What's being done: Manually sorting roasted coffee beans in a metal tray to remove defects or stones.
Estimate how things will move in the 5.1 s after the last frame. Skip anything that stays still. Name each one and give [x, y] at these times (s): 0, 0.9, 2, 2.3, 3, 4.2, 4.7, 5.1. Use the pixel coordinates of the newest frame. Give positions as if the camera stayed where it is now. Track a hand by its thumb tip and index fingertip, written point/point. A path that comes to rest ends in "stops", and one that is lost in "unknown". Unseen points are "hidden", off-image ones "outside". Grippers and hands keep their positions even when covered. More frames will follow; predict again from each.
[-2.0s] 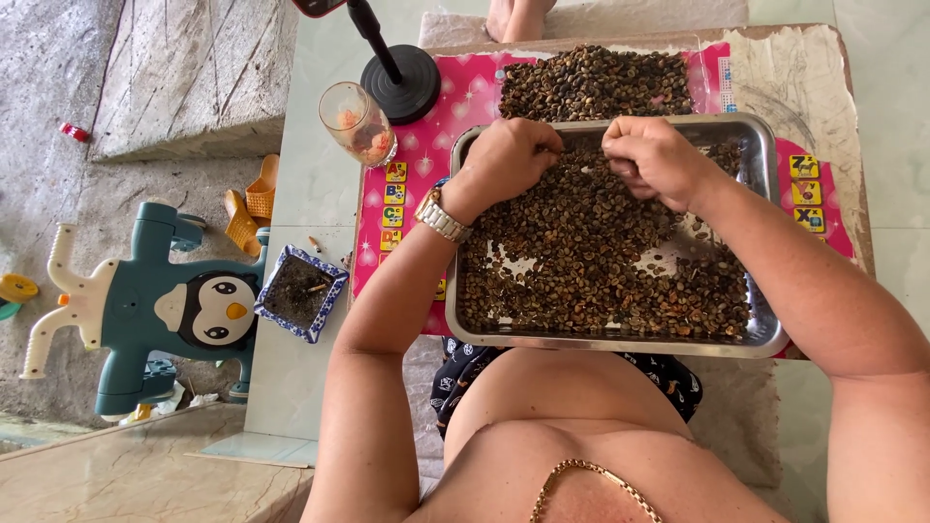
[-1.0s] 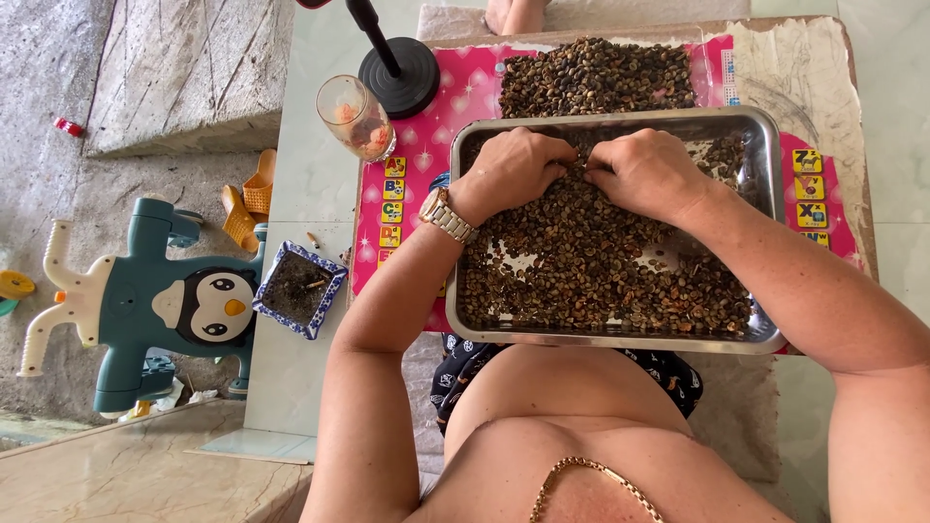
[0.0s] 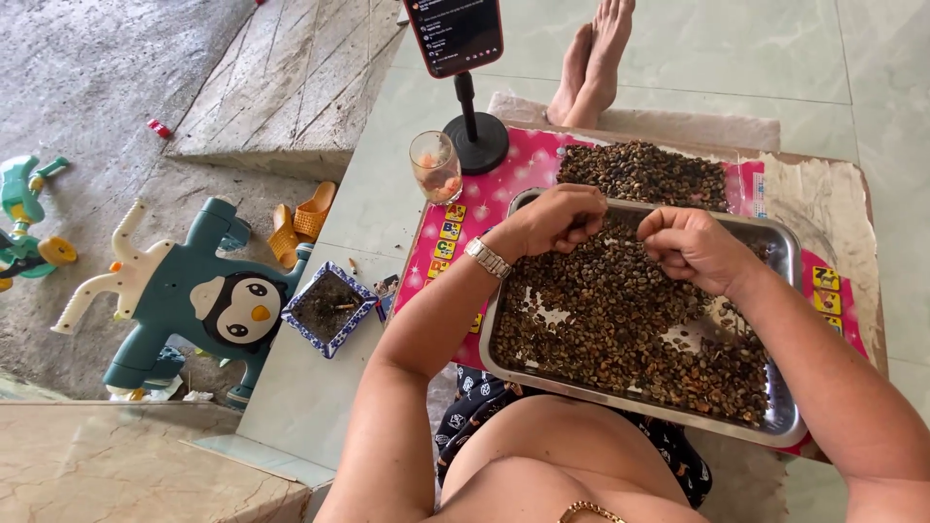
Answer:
roasted coffee beans: [618, 311] [629, 298] [634, 307] [632, 298] stops
left hand: [600, 202]/[595, 211] [660, 105]/[660, 120] [610, 280]/[607, 279] [623, 237]/[621, 236] [601, 280]/[586, 262] [609, 244]/[612, 245] [606, 256]/[602, 250] [606, 258]/[597, 255]
right hand: [649, 241]/[645, 234] [620, 252]/[620, 251] [648, 297]/[645, 290] [649, 227]/[650, 215] [637, 258]/[655, 247] [644, 243]/[650, 242] [635, 266]/[645, 259] [639, 242]/[655, 255]

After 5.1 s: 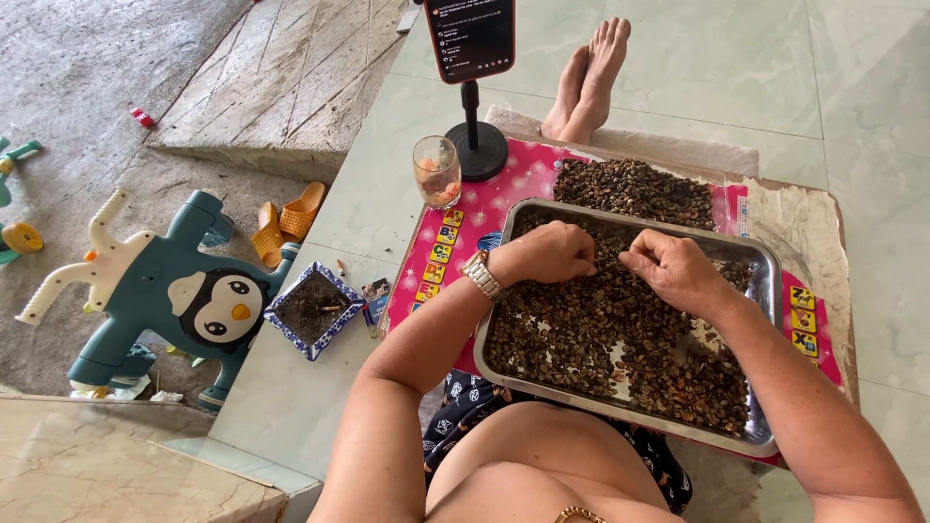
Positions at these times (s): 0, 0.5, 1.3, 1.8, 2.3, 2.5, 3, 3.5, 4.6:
left hand: [590, 272]/[582, 269] [586, 241]/[593, 236] [586, 283]/[585, 280] [593, 277]/[586, 268] [594, 257]/[592, 257] [583, 249]/[581, 250] [597, 278]/[593, 269] [589, 280]/[573, 277] [598, 297]/[600, 289]
right hand: [623, 257]/[637, 270] [623, 291]/[632, 290] [632, 260]/[629, 262] [615, 288]/[619, 284] [623, 269]/[626, 265] [619, 291]/[624, 280] [618, 282]/[631, 283] [620, 288]/[627, 289] [614, 270]/[619, 274]

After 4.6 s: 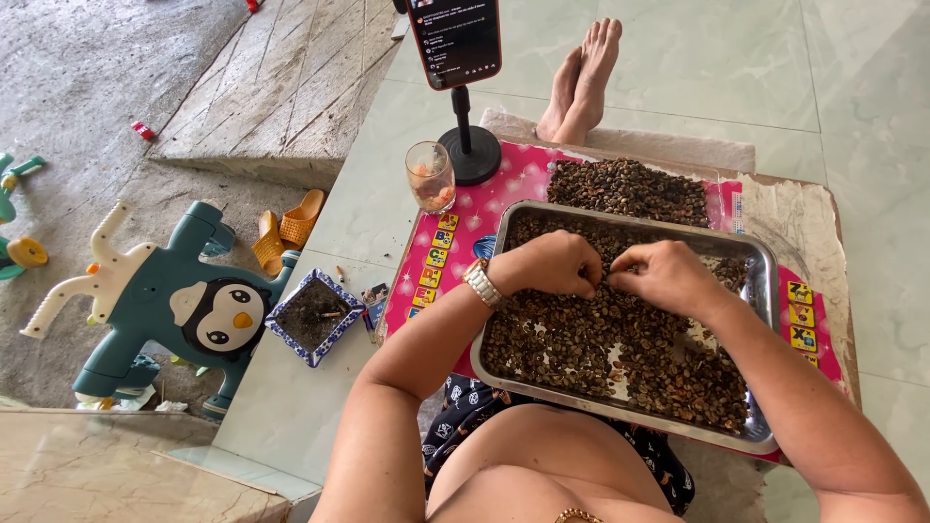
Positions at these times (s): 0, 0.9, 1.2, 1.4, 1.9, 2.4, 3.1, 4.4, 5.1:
left hand: [595, 296]/[597, 288] [590, 279]/[572, 279] [582, 296]/[567, 293] [586, 287]/[564, 289] [586, 229]/[594, 244] [591, 279]/[570, 283] [586, 281]/[585, 272] [604, 267]/[577, 272] [609, 264]/[583, 270]
right hand: [610, 268]/[615, 272] [602, 309]/[608, 309] [601, 301]/[608, 293] [602, 308]/[607, 303] [650, 244]/[638, 245] [600, 289]/[602, 282] [600, 288]/[603, 276] [680, 464]/[760, 482] unknown

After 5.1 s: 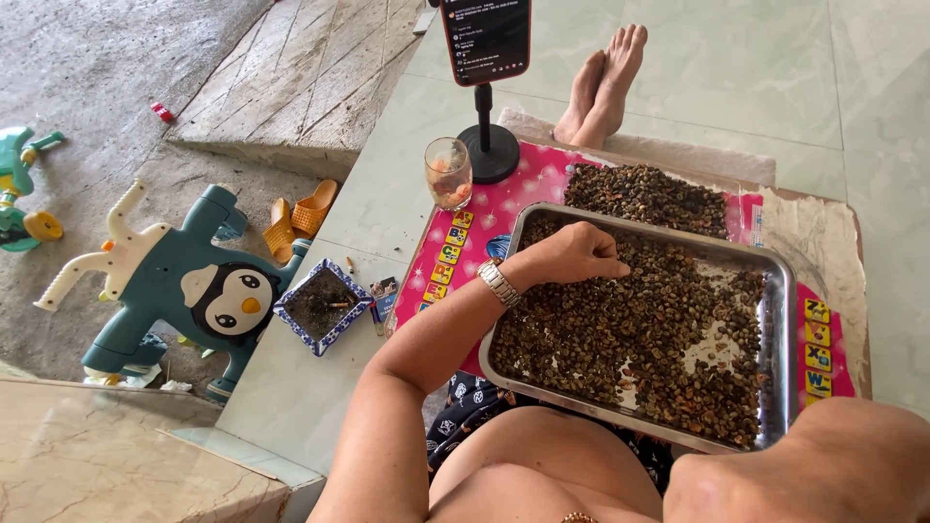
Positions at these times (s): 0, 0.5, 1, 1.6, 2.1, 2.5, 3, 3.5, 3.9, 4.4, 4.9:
left hand: [624, 269]/[597, 274] [617, 281]/[603, 278] [598, 298]/[589, 295] [603, 259]/[614, 259] [601, 293]/[592, 289] [610, 264]/[597, 270] [611, 238]/[610, 252] [606, 296]/[606, 280] [602, 290]/[585, 290] [599, 285]/[583, 287] [605, 270]/[594, 272]

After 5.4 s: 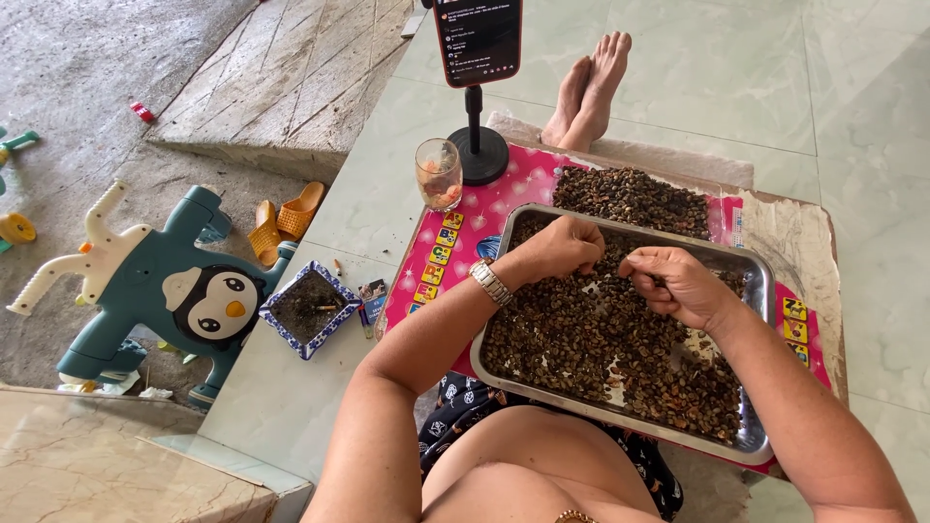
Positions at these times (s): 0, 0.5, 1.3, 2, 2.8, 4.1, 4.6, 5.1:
left hand: [593, 255]/[597, 261] [606, 264]/[596, 271] [587, 292]/[573, 292] [595, 313]/[579, 304] [599, 305]/[594, 302] [604, 277]/[597, 278] [604, 255]/[595, 263] [601, 312]/[595, 302]
right hand: [638, 257]/[630, 272] [627, 260]/[622, 277] [625, 268]/[610, 260] [607, 308]/[605, 303] [608, 317]/[611, 317] [610, 322]/[609, 306] [613, 306]/[611, 311] [639, 284]/[630, 286]

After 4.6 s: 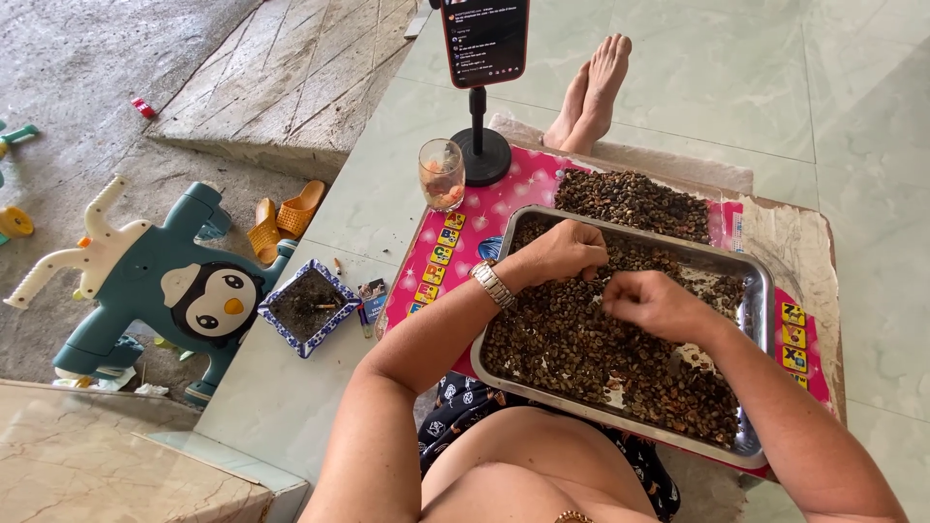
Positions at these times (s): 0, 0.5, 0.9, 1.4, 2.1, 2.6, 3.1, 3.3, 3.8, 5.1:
left hand: [605, 259]/[596, 267] [601, 316]/[595, 306] [589, 332]/[581, 321] [602, 280]/[599, 292] [591, 288]/[577, 290] [592, 297]/[583, 294] [605, 269]/[599, 276] [602, 261]/[604, 269] [595, 312]/[591, 303] [585, 298]/[578, 302]
right hand: [613, 309]/[611, 315] [639, 288]/[630, 290] [622, 296]/[618, 301] [606, 329]/[610, 330] [599, 343]/[613, 343] [626, 279]/[638, 308] [633, 280]/[609, 276] [628, 285]/[610, 282] [613, 318]/[615, 310] [632, 293]/[639, 306]

